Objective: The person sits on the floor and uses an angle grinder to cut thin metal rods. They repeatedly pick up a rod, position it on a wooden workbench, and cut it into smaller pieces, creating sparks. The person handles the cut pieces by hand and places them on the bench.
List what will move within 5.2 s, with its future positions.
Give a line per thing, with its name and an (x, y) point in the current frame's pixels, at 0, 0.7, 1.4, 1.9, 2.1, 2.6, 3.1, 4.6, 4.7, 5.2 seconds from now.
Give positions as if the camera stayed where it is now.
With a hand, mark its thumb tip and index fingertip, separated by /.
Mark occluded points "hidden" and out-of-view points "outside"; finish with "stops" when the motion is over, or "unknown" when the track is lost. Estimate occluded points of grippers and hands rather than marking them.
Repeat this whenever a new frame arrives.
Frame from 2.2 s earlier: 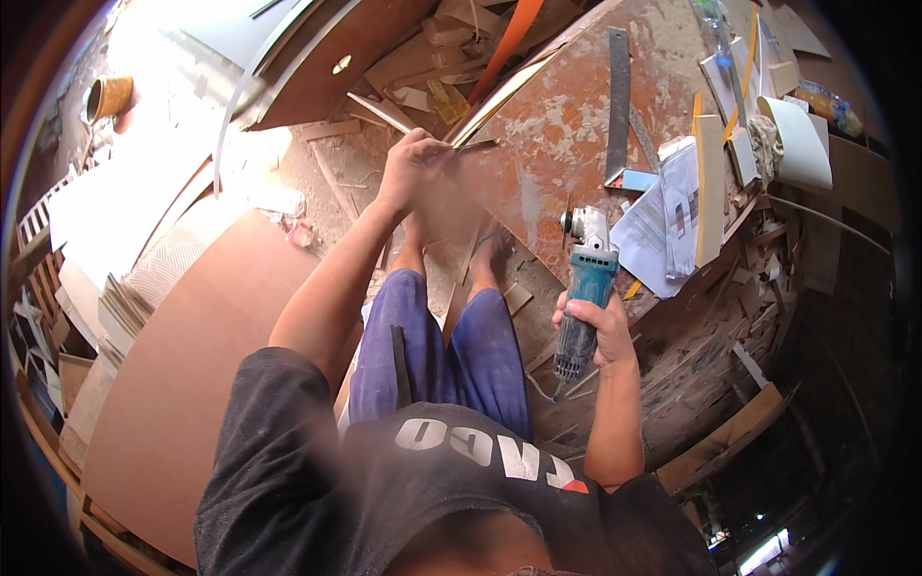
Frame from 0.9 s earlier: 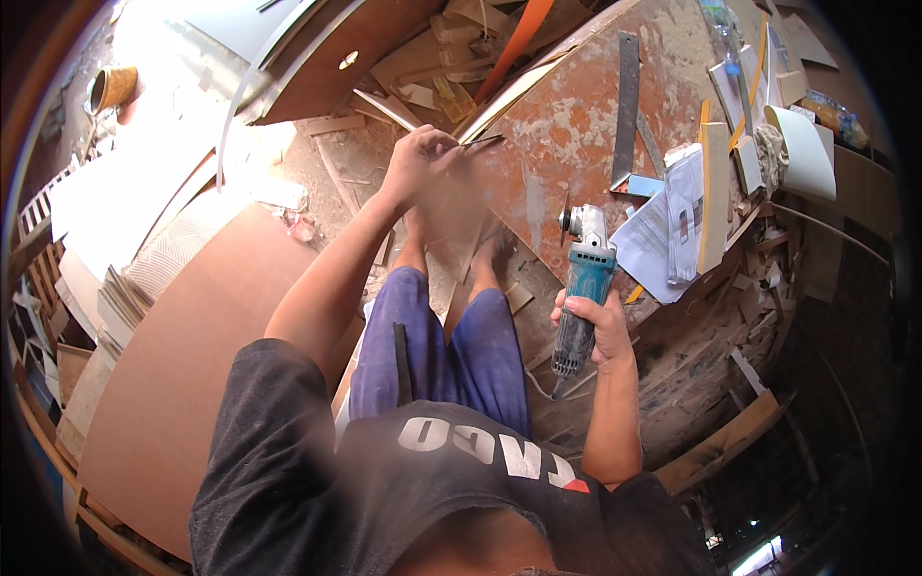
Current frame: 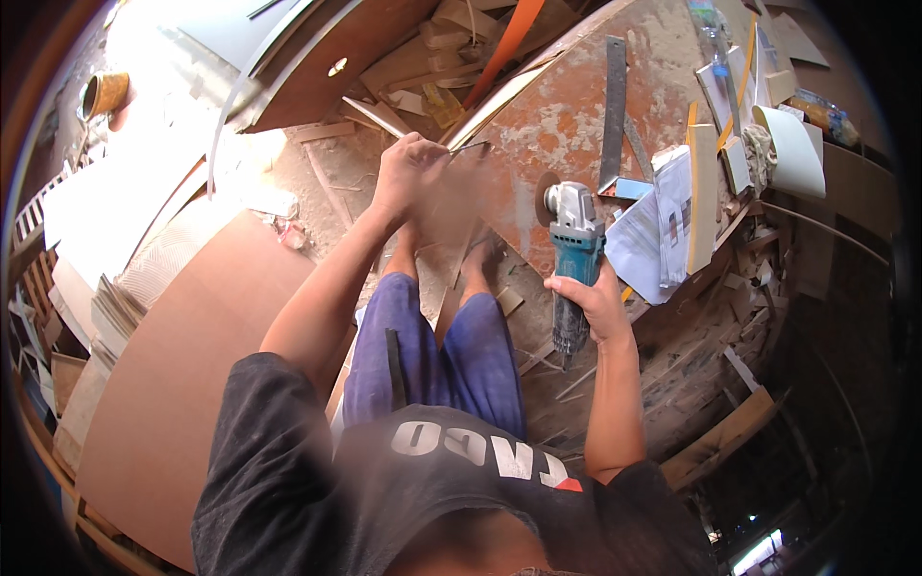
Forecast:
teal angle grinder: (575, 262) (550, 174) (591, 230) (600, 250) (606, 253) (618, 271) (621, 269) (597, 275) (598, 275) (614, 278)
thin dark metal strip: (467, 148) (470, 138) (467, 138) (466, 137) (481, 154) (483, 182) stops
left hand: (445, 160)/(444, 152) (455, 144)/(446, 140) (463, 129)/(462, 125) (467, 152)/(468, 136) (486, 166)/(489, 153) (455, 204)/(447, 201) (471, 192)/(463, 205) (450, 200)/(453, 209) (450, 198)/(454, 206) (477, 266)/(471, 277)
right hand: (556, 278)/(565, 248) (544, 202)/(571, 163) (573, 244)/(599, 213) (578, 264)/(598, 240) (585, 269)/(605, 244) (599, 283)/(605, 259) (605, 286)/(608, 257) (585, 290)/(584, 275) (584, 292)/(584, 275) (654, 263)/(600, 258)

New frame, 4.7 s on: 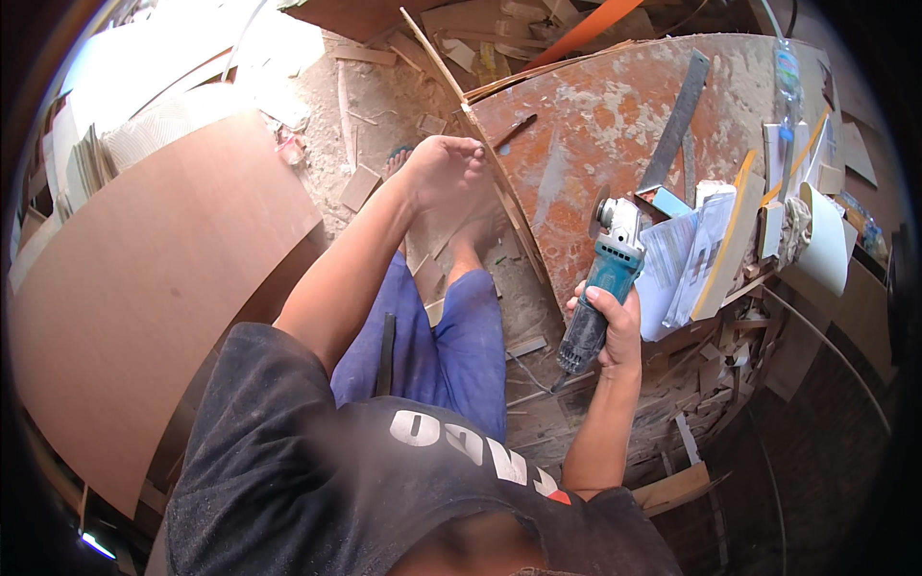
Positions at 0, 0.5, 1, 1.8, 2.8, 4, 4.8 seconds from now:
teal angle grinder: (611, 278) (627, 288) (640, 283) (626, 273) (499, 246) (451, 209) (453, 203)
left hand: (474, 141)/(476, 151) (477, 226)/(466, 237) (598, 340)/(577, 327) (580, 349)/(578, 316) (401, 300)/(409, 271) (213, 136)/(225, 99) (212, 138)/(224, 100)
right hand: (592, 290)/(593, 274) (673, 287)/(618, 261) (633, 304)/(624, 260) (618, 282)/(613, 245) (530, 273)/(500, 213) (422, 198)/(433, 200) (423, 194)/(432, 198)

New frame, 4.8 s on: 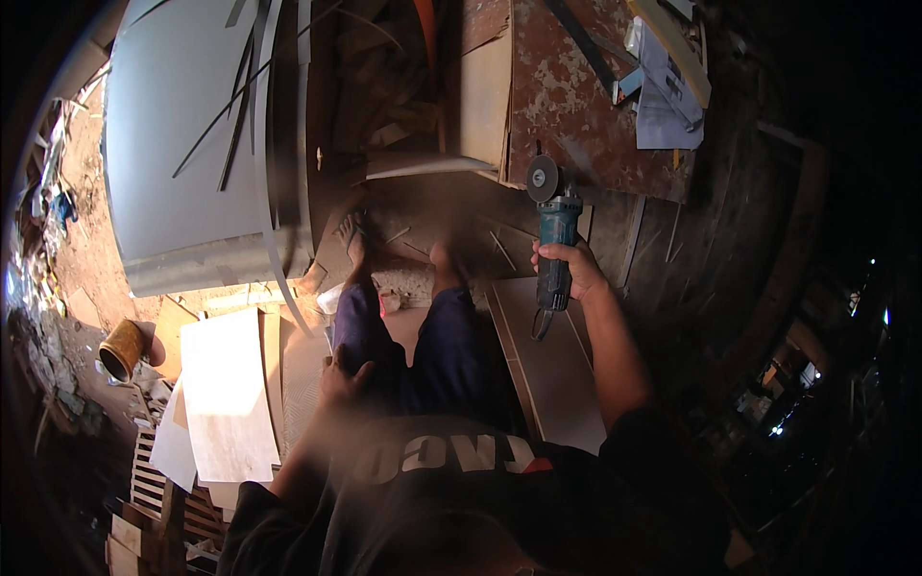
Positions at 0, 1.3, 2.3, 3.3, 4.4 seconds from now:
teal angle grinder: (556, 232) (556, 237) (556, 243) (652, 274) (601, 99)
left hand: (371, 367)/(338, 344) (372, 363)/(337, 344) (373, 362)/(339, 342) (619, 339)/(608, 304) (477, 303)/(443, 288)
right hand: (543, 248)/(541, 240) (544, 254)/(541, 245) (541, 263)/(542, 248) (668, 278)/(632, 257) (593, 121)/(598, 106)

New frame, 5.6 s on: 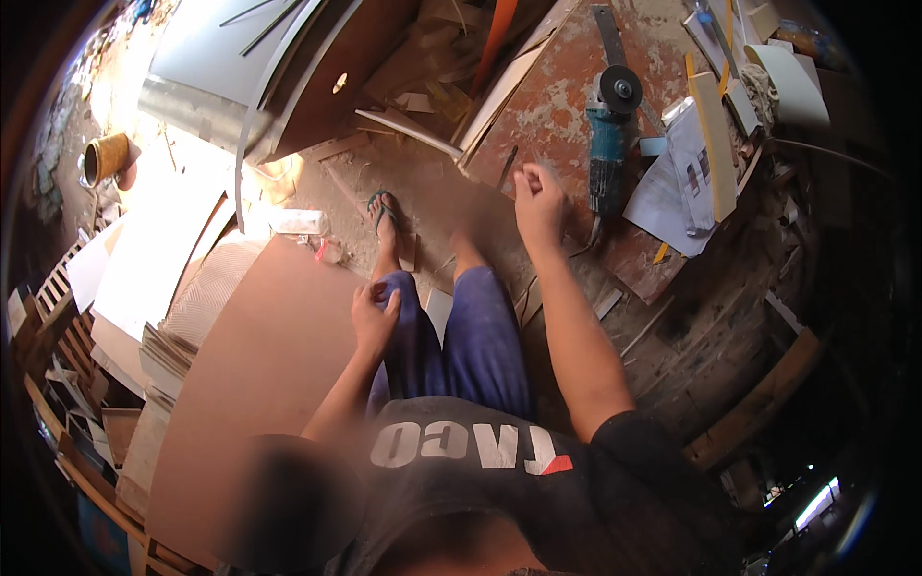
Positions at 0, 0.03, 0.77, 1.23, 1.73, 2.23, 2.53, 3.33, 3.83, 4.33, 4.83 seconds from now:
thin dark metal strip: (507, 166) (507, 166) (496, 175) (478, 174) (478, 175) (477, 175) (477, 175) (481, 168) (475, 174) (475, 174) hidden
left hand: (397, 293)/(385, 286) (401, 288)/(391, 283) (474, 197)/(479, 199) (465, 193)/(475, 200) (472, 189)/(477, 197) (469, 191)/(474, 200) (472, 194)/(476, 200) (467, 186)/(474, 191) (470, 187)/(473, 189) (472, 184)/(475, 186) (443, 175)/(452, 188)
right hand: (516, 174)/(523, 173) (510, 166)/(518, 166) (508, 150)/(509, 149) (497, 144)/(498, 148) (494, 148)/(496, 151) (493, 148)/(495, 152) (489, 146)/(496, 151) (483, 155)/(493, 172) (487, 159)/(494, 169) (488, 158)/(493, 167) (489, 149)/(497, 171)

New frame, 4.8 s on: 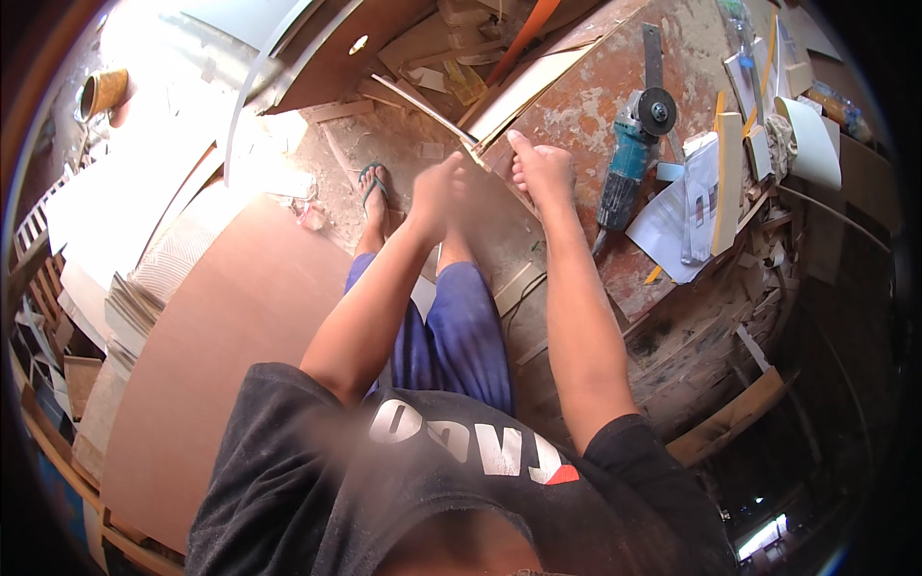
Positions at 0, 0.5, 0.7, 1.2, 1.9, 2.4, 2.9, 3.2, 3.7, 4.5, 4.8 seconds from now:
teal angle grinder: (631, 157) (631, 157) (631, 157) (631, 157) (631, 157) (628, 153) (610, 205) (595, 264) (645, 270) (640, 242) (639, 238)
left hand: (457, 159)/(463, 174) (499, 145)/(487, 122) (508, 127)/(500, 123) (517, 136)/(497, 129) (521, 133)/(500, 134) (385, 122)/(374, 123) (510, 277)/(494, 241) (544, 337)/(531, 297) (587, 356)/(590, 328) (620, 320)/(616, 294) (614, 320)/(604, 296)
right hand: (511, 142)/(513, 166) (507, 148)/(508, 161) (506, 148)/(508, 157) (504, 142)/(504, 156) (528, 192)/(528, 219) (611, 169)/(645, 167) (582, 210)/(589, 195) (556, 258)/(584, 245) (639, 279)/(621, 238) (668, 240)/(622, 226) (668, 231)/(620, 224)

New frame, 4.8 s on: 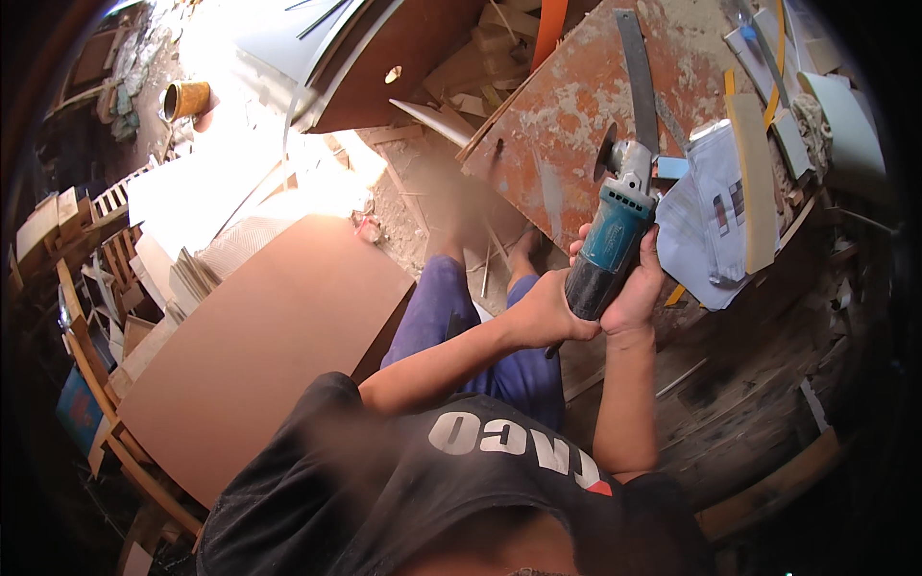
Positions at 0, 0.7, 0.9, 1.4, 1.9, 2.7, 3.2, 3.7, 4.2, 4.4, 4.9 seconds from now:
teal angle grinder: (614, 230) (623, 248) (624, 251) (582, 237) (561, 219) (556, 194) stops
left hand: (597, 331)/(592, 304) (503, 189)/(486, 192) (482, 109)/(461, 111) (505, 143)/(507, 138) (510, 147)/(520, 123) (512, 150)/(530, 115) stops
right hand: (659, 225)/(600, 220) (597, 263)/(608, 242) (612, 275)/(617, 245) (570, 273)/(574, 230) (554, 250)/(554, 222) (553, 223)/(552, 200) (554, 220)/(548, 193) stops

